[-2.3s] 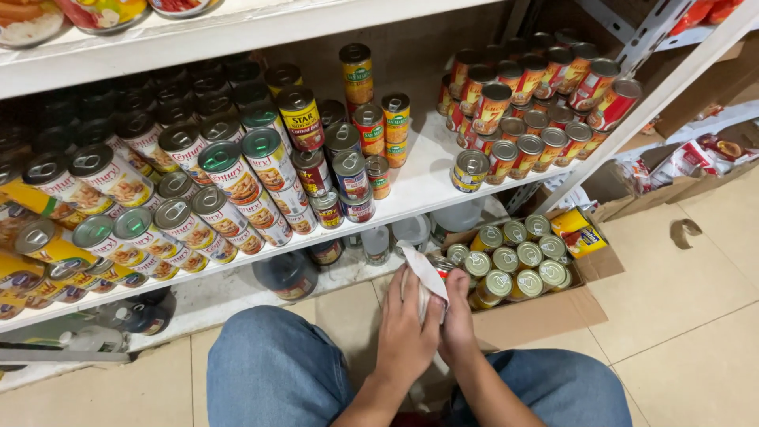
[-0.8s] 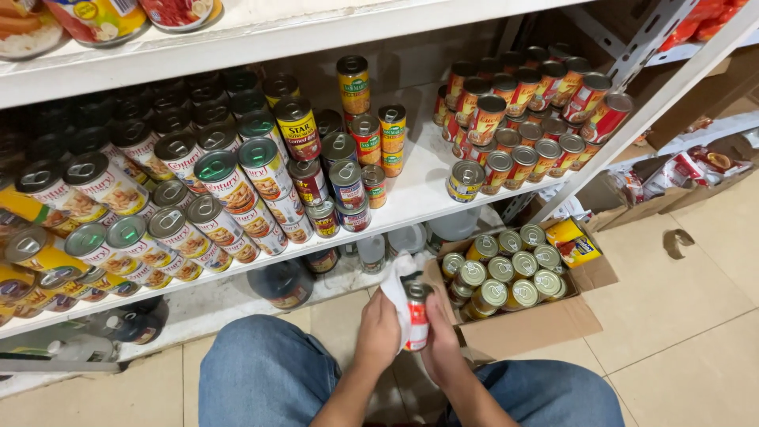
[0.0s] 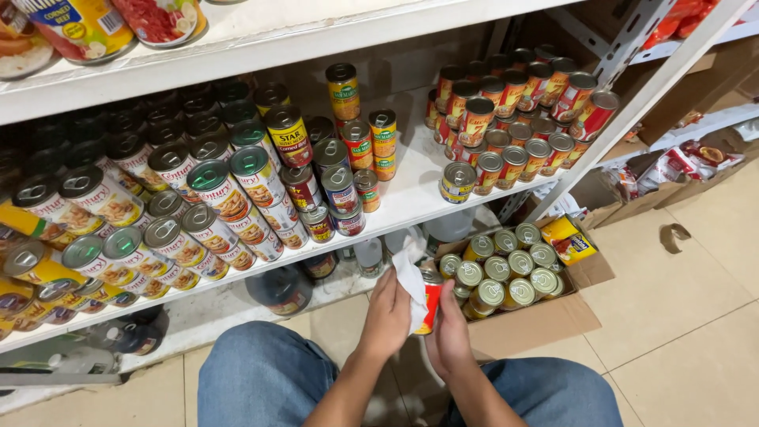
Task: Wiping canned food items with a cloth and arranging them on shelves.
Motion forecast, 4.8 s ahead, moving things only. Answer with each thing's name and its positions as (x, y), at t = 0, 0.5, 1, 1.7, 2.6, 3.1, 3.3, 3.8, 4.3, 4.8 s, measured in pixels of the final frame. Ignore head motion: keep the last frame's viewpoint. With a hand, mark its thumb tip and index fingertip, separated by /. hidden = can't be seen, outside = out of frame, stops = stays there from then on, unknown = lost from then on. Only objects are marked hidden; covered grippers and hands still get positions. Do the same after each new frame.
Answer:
small red-labeled can: (428, 301) (439, 293) (429, 292) (431, 282) (428, 284) (417, 310) (412, 305) (415, 305) (416, 303) (409, 306)
white cloth with dark green patch: (410, 285) (422, 286) (414, 295) (418, 294) (410, 283) (405, 284) (393, 286) stops
left hand: (402, 281)/(404, 263) (425, 293)/(409, 262) (409, 296)/(408, 276) (413, 303)/(406, 276) (417, 299)/(397, 266) (401, 293)/(400, 270) (393, 291)/(392, 277) (396, 289)/(391, 271) (392, 288)/(390, 271) (391, 286)/(390, 269)
right hand: (449, 283)/(420, 275) (461, 285)/(421, 276) (438, 291)/(429, 275) (455, 282)/(423, 273) (445, 287)/(421, 274) (398, 325)/(407, 289) (394, 325)/(404, 286) (395, 320)/(406, 285) (394, 320)/(410, 282) (390, 322)/(404, 287)

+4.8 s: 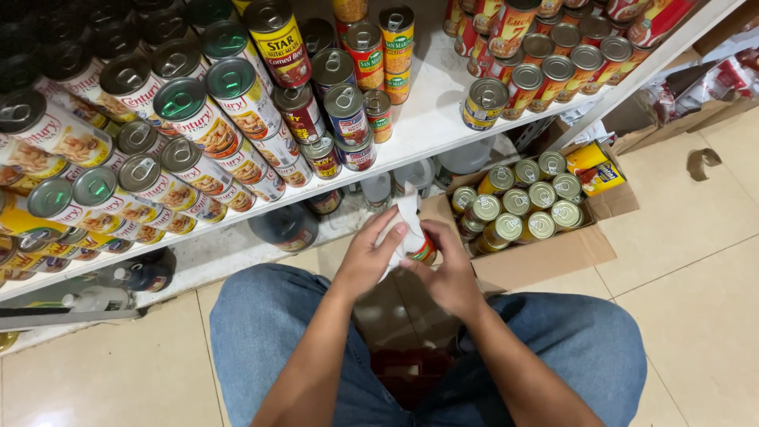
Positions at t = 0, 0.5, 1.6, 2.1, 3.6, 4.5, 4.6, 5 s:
small red-labeled can: (422, 248) (426, 249) (432, 242) (426, 242) (427, 234) (433, 224) (441, 220) (442, 221)
white cloth with dark green patch: (403, 229) (407, 228) (405, 232) (401, 231) (398, 228) (402, 234) (398, 228) (414, 258)
left hand: (402, 227)/(400, 208) (404, 231)/(402, 208) (402, 231)/(407, 214) (406, 231)/(408, 213) (412, 235)/(390, 204) (417, 247)/(403, 209) (405, 232)/(399, 210) (409, 228)/(418, 221)
right hand: (401, 265)/(417, 228) (407, 266)/(422, 226) (413, 264)/(427, 224) (410, 263)/(420, 225) (444, 225)/(424, 232) (446, 220)/(430, 224) (452, 218)/(443, 216) (426, 237)/(460, 208)

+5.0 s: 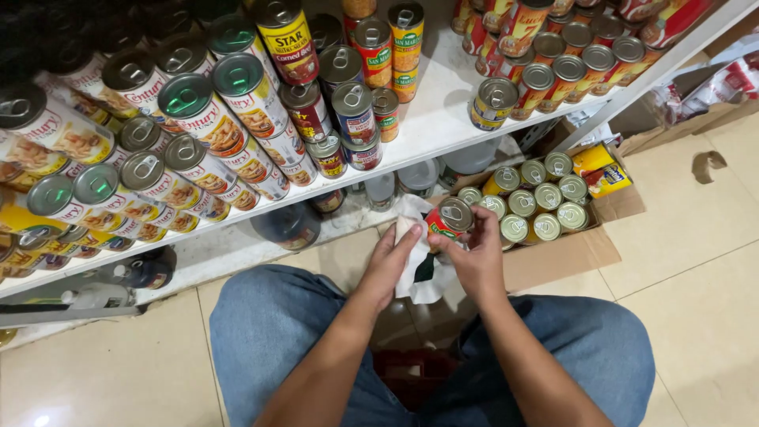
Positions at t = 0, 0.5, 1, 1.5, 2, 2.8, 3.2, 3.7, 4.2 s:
small red-labeled can: (448, 222) (422, 134) (385, 82) stops
white cloth with dark green patch: (420, 259) (416, 243) (411, 243) (416, 251) (413, 248) (419, 241) stops
left hand: (415, 228)/(424, 221) (392, 217)/(407, 216) (389, 221)/(402, 217) (395, 224)/(406, 218) (395, 224)/(407, 218) (401, 214)/(415, 210) (399, 212)/(415, 209) (401, 212)/(406, 205) (404, 211)/(414, 207)
right hand: (433, 237)/(467, 208) (421, 152)/(445, 118) (383, 105)/(406, 63) (386, 115)/(403, 74) (389, 124)/(404, 82) outside outside outside outside

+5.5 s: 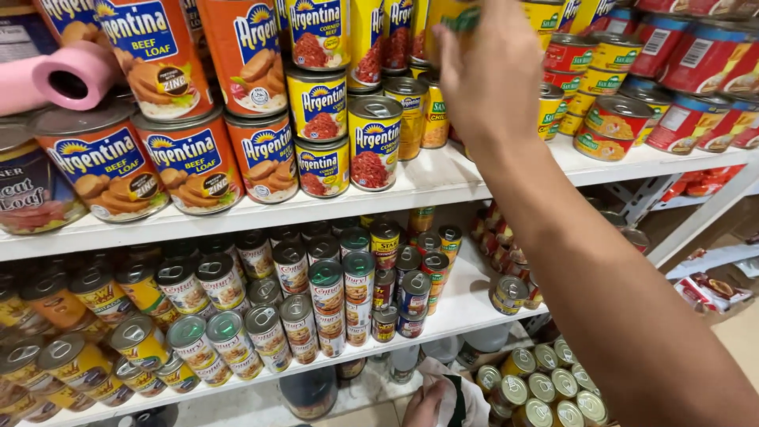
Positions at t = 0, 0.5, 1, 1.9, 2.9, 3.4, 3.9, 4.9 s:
white cloth with dark green patch: (457, 400) (451, 399) (462, 390) (458, 386) (444, 385) (487, 380) (492, 329) (462, 321)
yellow San Marino can: (454, 26) (524, 330) (472, 373) (472, 385) (465, 397) (480, 360) (497, 318) (484, 327)
left hand: (438, 377)/(445, 372) (420, 376)/(442, 373) (462, 392)/(449, 369) (457, 392)/(435, 359) (433, 387)/(441, 376) (480, 388)/(478, 361) (486, 342)/(480, 317) (479, 349)/(465, 317)
right hand: (444, 33)/(474, 5) (524, 322)/(534, 310) (486, 373)/(465, 362) (469, 392)/(462, 368) (471, 392)/(460, 392) (501, 382)/(481, 369) (505, 327)/(493, 315) (508, 327)/(485, 308)

